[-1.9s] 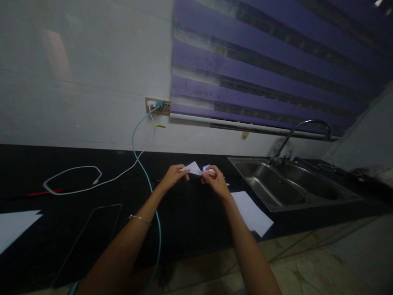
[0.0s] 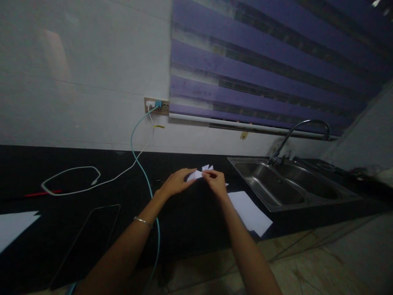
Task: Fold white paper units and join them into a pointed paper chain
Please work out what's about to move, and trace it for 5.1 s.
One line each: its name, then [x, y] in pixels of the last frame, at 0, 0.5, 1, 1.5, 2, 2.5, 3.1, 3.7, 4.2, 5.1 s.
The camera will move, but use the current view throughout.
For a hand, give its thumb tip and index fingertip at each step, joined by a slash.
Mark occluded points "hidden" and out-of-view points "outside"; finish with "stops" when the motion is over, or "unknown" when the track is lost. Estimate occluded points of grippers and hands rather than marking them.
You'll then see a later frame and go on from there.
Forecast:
left hand: [195, 180]/[198, 171] [197, 174]/[199, 174] [197, 176]/[202, 171] [196, 182]/[198, 176] [192, 179]/[199, 176] [193, 176]/[197, 171] [199, 179]/[199, 183] [199, 179]/[198, 187] [200, 180]/[194, 192] [200, 182]/[193, 194]
right hand: [204, 174]/[203, 172] [199, 177]/[203, 168] [201, 176]/[201, 169] [200, 180]/[198, 173] [202, 181]/[199, 173] [201, 177]/[195, 173] [204, 178]/[199, 168] [201, 175]/[202, 175] [201, 176]/[202, 178] [203, 173]/[205, 181]

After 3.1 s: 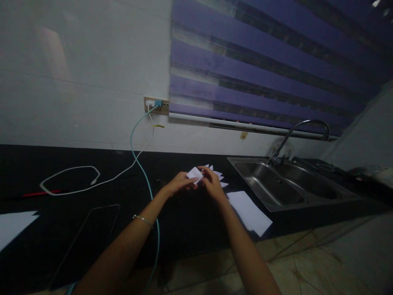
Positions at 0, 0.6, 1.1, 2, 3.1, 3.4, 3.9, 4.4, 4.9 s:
left hand: [199, 179]/[199, 183] [199, 179]/[198, 187] [199, 180]/[194, 192] [200, 182]/[192, 193] [192, 168]/[194, 177] [194, 170]/[195, 174] [196, 176]/[196, 167] [193, 176]/[194, 171] [194, 173]/[191, 174]
right hand: [203, 177]/[199, 168] [201, 174]/[202, 175] [201, 175]/[202, 177] [203, 173]/[204, 181] [193, 184]/[197, 167] [194, 184]/[195, 175] [200, 175]/[197, 174] [200, 178]/[195, 174] [201, 174]/[199, 174]

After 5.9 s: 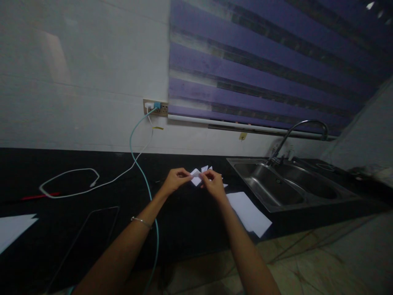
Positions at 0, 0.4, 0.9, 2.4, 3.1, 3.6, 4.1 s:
right hand: [200, 174]/[201, 178] [201, 174]/[203, 169] [200, 176]/[201, 171] [199, 177]/[199, 182] [198, 177]/[196, 180] [201, 173]/[198, 173] [201, 174]/[199, 177]

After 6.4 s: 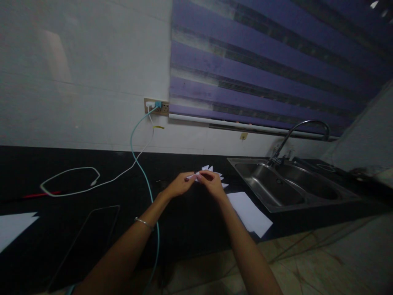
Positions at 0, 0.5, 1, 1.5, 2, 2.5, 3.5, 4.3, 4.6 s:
right hand: [199, 176]/[197, 174] [202, 174]/[201, 174] [204, 172]/[203, 173] [200, 174]/[199, 175] [198, 177]/[201, 174] [197, 178]/[197, 181] [195, 182]/[196, 185] stops

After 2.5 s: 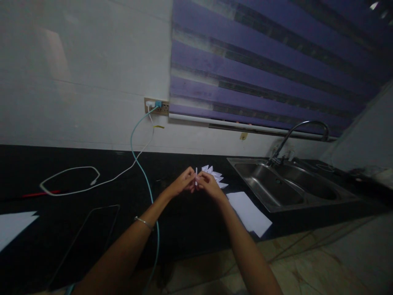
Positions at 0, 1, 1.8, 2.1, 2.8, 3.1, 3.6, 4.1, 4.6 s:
left hand: [196, 175]/[193, 178] [196, 175]/[195, 175] [197, 176]/[197, 176] [198, 177]/[198, 176] [196, 182]/[197, 178] [193, 181]/[195, 177] [197, 173]/[195, 173] [197, 178]/[195, 184] [199, 181]/[196, 190]

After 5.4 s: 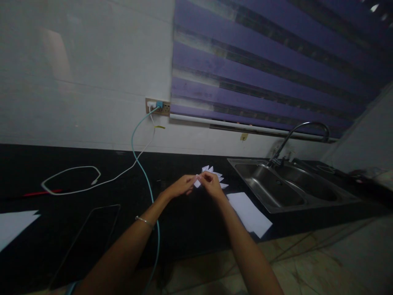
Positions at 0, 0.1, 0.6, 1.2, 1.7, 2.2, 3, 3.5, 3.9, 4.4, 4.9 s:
left hand: [199, 178]/[197, 187] [198, 178]/[198, 186] [196, 171]/[196, 181] [198, 173]/[196, 175] [195, 173]/[195, 172] [195, 174]/[196, 172] [195, 180]/[195, 175] [195, 181]/[193, 181] [195, 181]/[191, 180] [195, 181]/[191, 179] [196, 176]/[190, 173]
right hand: [199, 177]/[199, 180] [198, 177]/[198, 180] [202, 173]/[200, 174] [202, 173]/[200, 173] [205, 172]/[204, 172] [204, 174]/[201, 172] [197, 180]/[197, 173] [198, 185]/[199, 181] [199, 181]/[200, 181] [201, 179]/[201, 180] [200, 177]/[204, 170]

